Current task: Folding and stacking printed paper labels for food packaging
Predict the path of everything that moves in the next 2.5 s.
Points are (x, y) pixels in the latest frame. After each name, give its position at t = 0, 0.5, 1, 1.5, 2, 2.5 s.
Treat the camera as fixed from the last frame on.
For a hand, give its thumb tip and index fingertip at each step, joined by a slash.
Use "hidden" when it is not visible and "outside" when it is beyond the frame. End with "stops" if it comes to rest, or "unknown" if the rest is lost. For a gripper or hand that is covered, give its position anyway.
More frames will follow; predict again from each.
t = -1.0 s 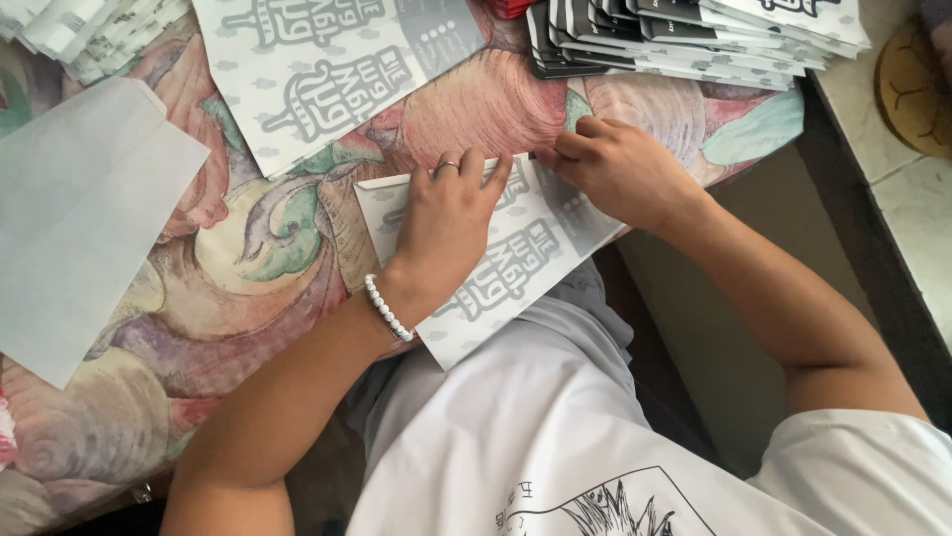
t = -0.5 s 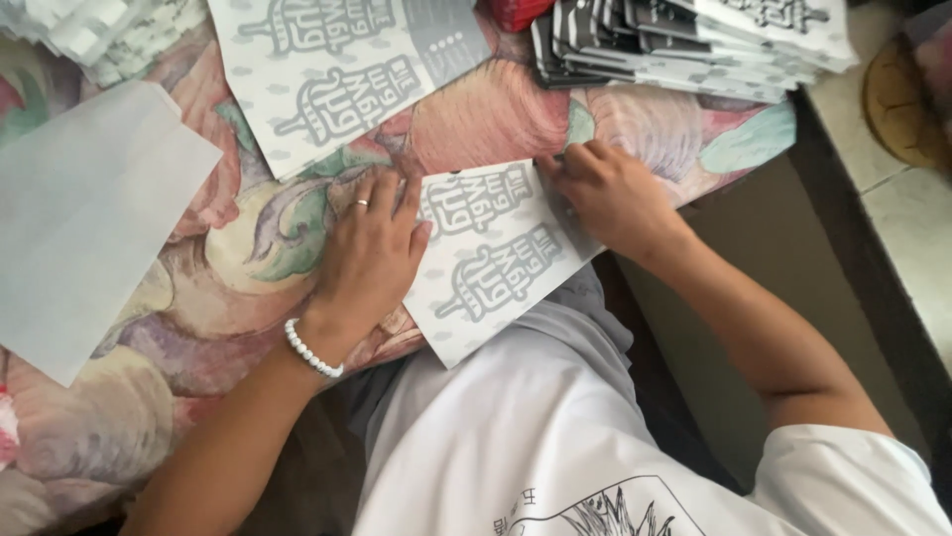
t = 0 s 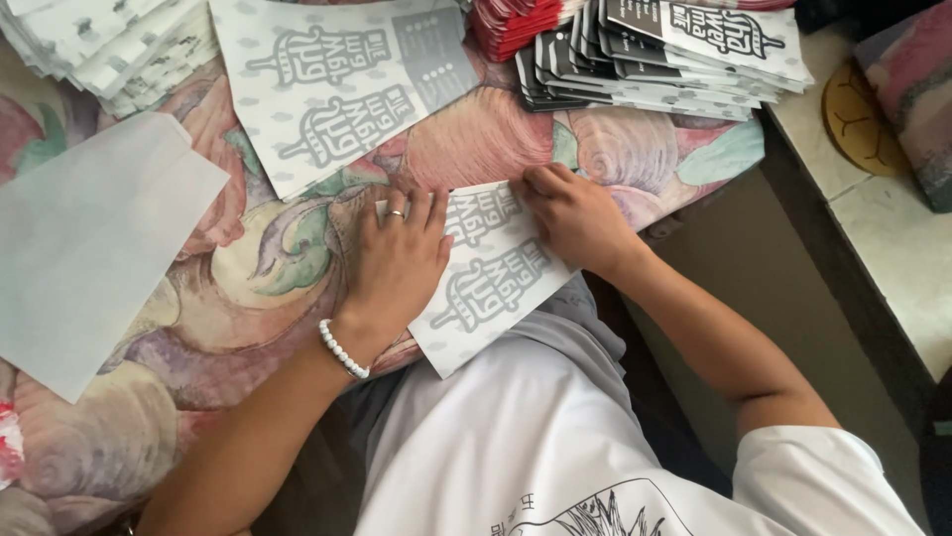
right hand: (532, 206)/(522, 196) (506, 216)/(507, 213) (567, 198)/(564, 193) (519, 206)/(519, 203) (489, 221)/(482, 212) (568, 201)/(545, 178)

